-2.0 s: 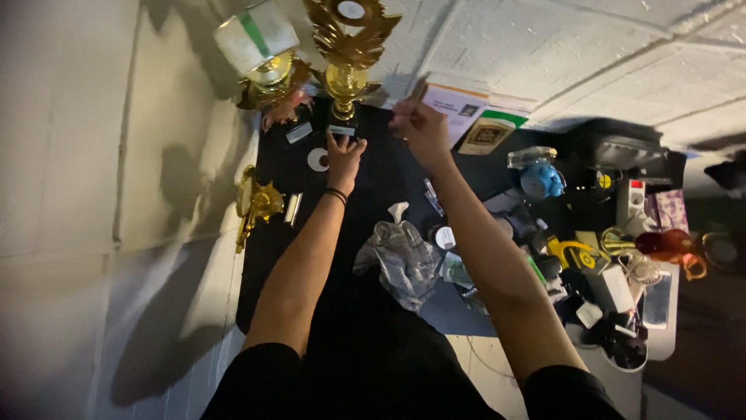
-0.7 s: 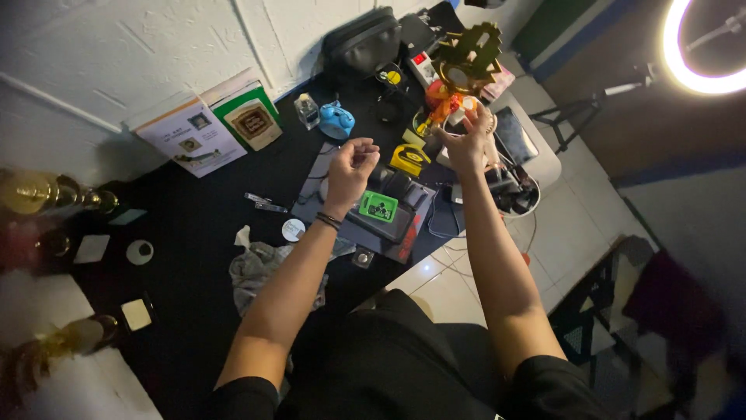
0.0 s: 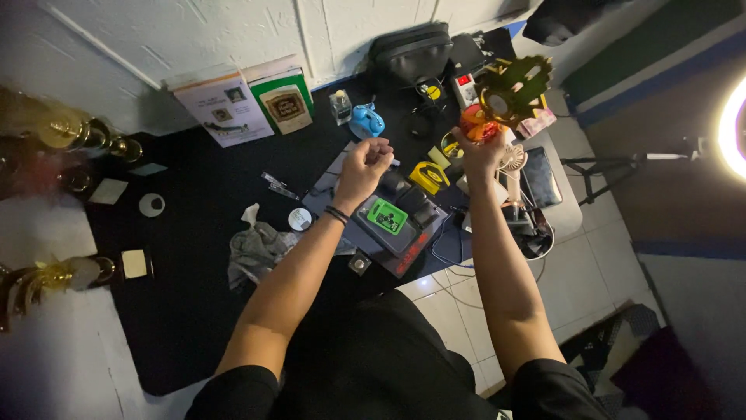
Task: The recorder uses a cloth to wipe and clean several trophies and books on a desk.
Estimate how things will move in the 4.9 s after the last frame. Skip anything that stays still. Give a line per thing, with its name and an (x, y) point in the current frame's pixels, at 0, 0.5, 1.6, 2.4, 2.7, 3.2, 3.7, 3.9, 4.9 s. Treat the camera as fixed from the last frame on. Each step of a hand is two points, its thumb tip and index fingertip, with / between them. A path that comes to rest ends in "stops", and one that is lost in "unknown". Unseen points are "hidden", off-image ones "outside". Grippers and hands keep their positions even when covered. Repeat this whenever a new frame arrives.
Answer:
red and gold trophy with orange ribbon: (484, 119) (507, 107) (475, 97) (182, 167) (138, 174) (132, 143) (99, 141) (70, 155) outside
small gold trophy: (61, 275) (61, 275) (61, 275) (61, 275) (61, 275) (61, 275) (41, 258) (39, 257) (34, 280)
left hand: (390, 155)/(388, 144) (386, 152)/(383, 138) (330, 156)/(325, 145) (233, 219)/(189, 197) (195, 213)/(149, 204) (157, 254)/(130, 263) (139, 249)/(77, 259) (132, 249)/(90, 252) (127, 262)/(88, 273)
right hand: (455, 127)/(484, 114) (477, 114)/(504, 97) (445, 109)/(481, 68) (187, 199)/(175, 170) (134, 203)/(136, 168) (146, 161)/(158, 126) (111, 158)/(132, 116) (85, 177)/(106, 134) (29, 227)/(5, 188)

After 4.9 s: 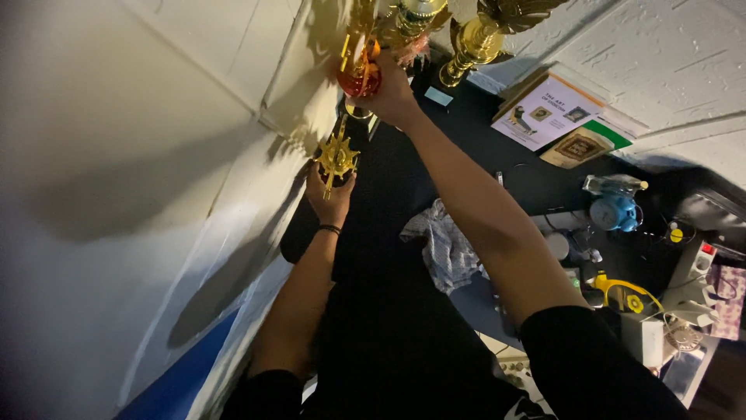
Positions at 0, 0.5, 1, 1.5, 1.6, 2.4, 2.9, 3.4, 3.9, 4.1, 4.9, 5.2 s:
small gold trophy: (336, 157) (336, 154) (337, 152) (334, 149) (329, 149) (329, 146) (330, 145) (329, 144) (332, 144) (330, 143) (332, 146) (340, 152)
grey cloth: (443, 247) (443, 247) (443, 247) (443, 247) (437, 261) (433, 254) stops
left hand: (354, 174)/(323, 157) (355, 171)/(321, 159) (358, 171)/(314, 156) (356, 166)/(322, 154) (354, 163)/(313, 155) (356, 167)/(315, 150) (354, 171)/(312, 154) (353, 172)/(310, 154) (354, 170)/(309, 153) (352, 170)/(308, 154) (353, 170)/(310, 152) (360, 177)/(312, 160)
right hand: (347, 100)/(364, 57) (351, 106)/(366, 63) (389, 143)/(410, 109) (434, 225)/(438, 200) (428, 236)/(434, 208) stops

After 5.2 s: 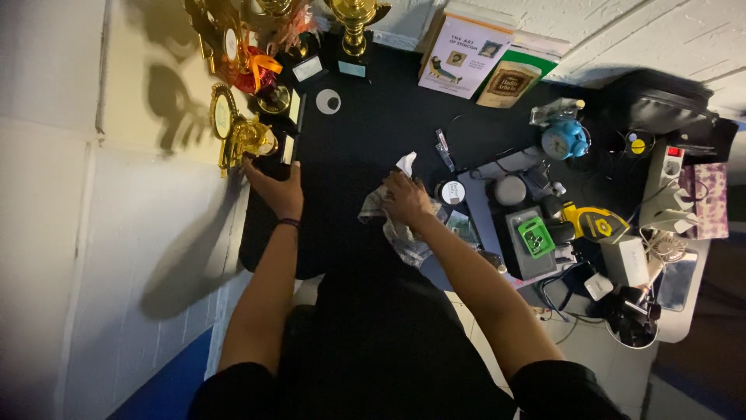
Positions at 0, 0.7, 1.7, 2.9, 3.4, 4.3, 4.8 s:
grey cloth: (400, 222) (401, 203) (400, 228) (386, 161) (401, 60) (347, 95) (344, 170)
left hand: (299, 163)/(245, 158) (406, 213)/(386, 171) (394, 184)/(390, 180) (374, 177)/(360, 153) (373, 188)/(366, 173) (323, 205)/(322, 202) (311, 215)/(310, 214)
right hand: (382, 204)/(384, 178) (412, 178)/(420, 160) (390, 232)/(390, 207) (378, 206)/(380, 165) (410, 82)/(399, 49) (359, 128)/(347, 101) (353, 187)/(343, 169)

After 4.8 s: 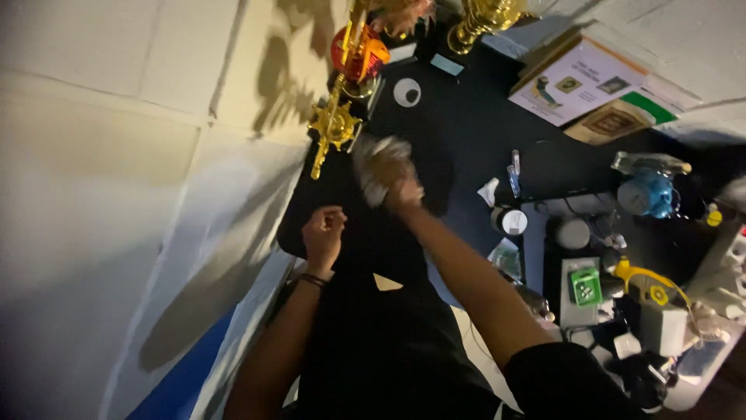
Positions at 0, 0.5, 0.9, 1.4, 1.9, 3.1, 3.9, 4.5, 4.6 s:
grey cloth: (382, 167) (452, 135) (332, 244) (327, 287) (457, 254) (474, 276) (488, 288) (470, 283) (470, 283)
white illustrated paperback book: (576, 83) (576, 83) (576, 83) (576, 83) (576, 83) (589, 101) (579, 108) (513, 219) (492, 222)
stack of orange and cream books: (594, 42) (594, 42) (594, 42) hidden hidden (602, 53) (595, 66) (509, 195) (488, 201)
left hand: (342, 212)/(341, 210) (322, 216)/(320, 212) (300, 215)/(297, 212) (307, 225)/(306, 222) (456, 224)/(454, 217) (569, 126)/(561, 81) (571, 112)/(569, 88) (500, 193)/(505, 189) (483, 201)/(486, 195)
right hand: (387, 186)/(381, 165) (442, 161)/(443, 137) (362, 231)/(347, 211) (349, 286)/(322, 272) (456, 282)/(457, 268) (462, 311)/(475, 274) (496, 303)/(504, 279) (510, 231)/(578, 204) (494, 219)/(550, 189)

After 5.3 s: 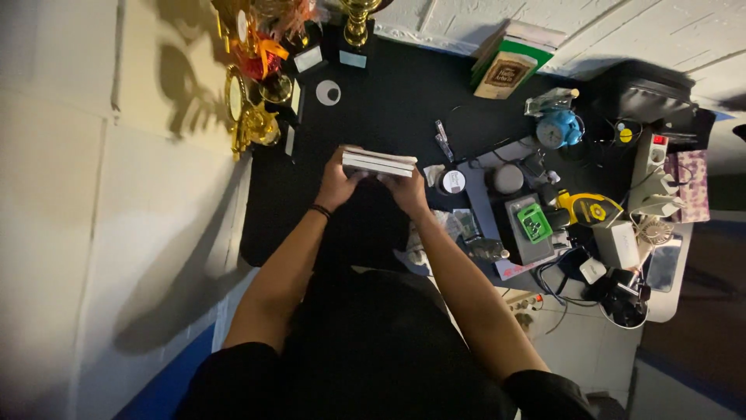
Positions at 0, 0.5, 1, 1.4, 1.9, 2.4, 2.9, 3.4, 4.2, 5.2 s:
grey cloth: (422, 241) (422, 241) (422, 241) (422, 241) (422, 241) (422, 241) (422, 241) (422, 241) (422, 241) (445, 255)
white illustrated paperback book: (377, 170) (384, 167) (416, 100) (408, 53) (402, 43) (403, 38) (415, 92) (377, 195) (378, 213) (385, 199)
stack of orange and cream books: (380, 157) (383, 152) (427, 67) (419, 6) outside outside (436, 28) (382, 141) (377, 244) (377, 244)
left hand: (371, 172)/(361, 151) (360, 161)/(360, 149) (384, 99)/(389, 77) (380, 63)/(375, 34) (381, 58)/(365, 22) (395, 44)/(371, 19) (404, 78)/(386, 58) (365, 174)/(359, 171) (367, 211)/(348, 193) (381, 206)/(389, 200)
right hand: (380, 176)/(386, 164) (390, 171)/(395, 163) (447, 104)/(442, 106) (438, 63)/(436, 46) (434, 51)/(438, 27) (433, 47)/(434, 33) (444, 94)/(444, 81) (398, 185)/(400, 179) (388, 214)/(403, 207) (419, 216)/(418, 204)

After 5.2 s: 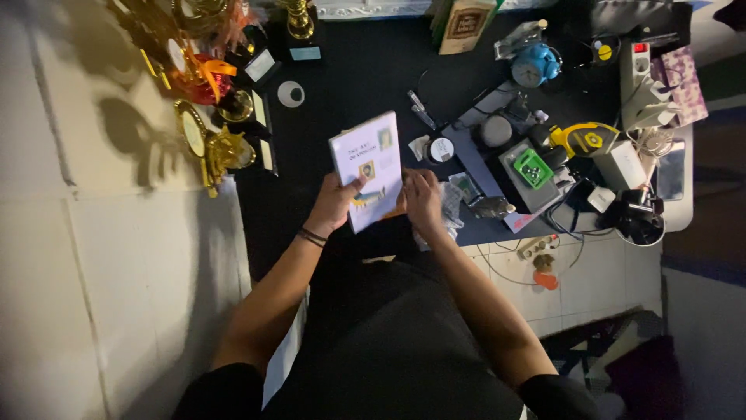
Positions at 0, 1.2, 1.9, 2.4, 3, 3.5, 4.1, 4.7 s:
grey cloth: (444, 213) (381, 98) (371, 142) (370, 127) (413, 156) (411, 157) (401, 152) (380, 173)
white illustrated paperback book: (368, 170) (374, 154) (360, 144) (345, 146) (375, 157) (387, 174) (390, 165) (382, 151)
left hand: (365, 177)/(372, 170) (356, 157)/(361, 140) (343, 138)/(381, 117) (357, 140)/(364, 121) (378, 143)/(332, 128) (370, 165)/(395, 160) (372, 160)/(396, 149) (336, 146)/(388, 135)
right hand: (408, 180)/(405, 169) (389, 111)/(383, 76) (373, 154)/(380, 121) (371, 143)/(386, 119) (417, 147)/(408, 143) (410, 174)/(421, 162) (380, 160)/(398, 123) (377, 179)/(381, 142)

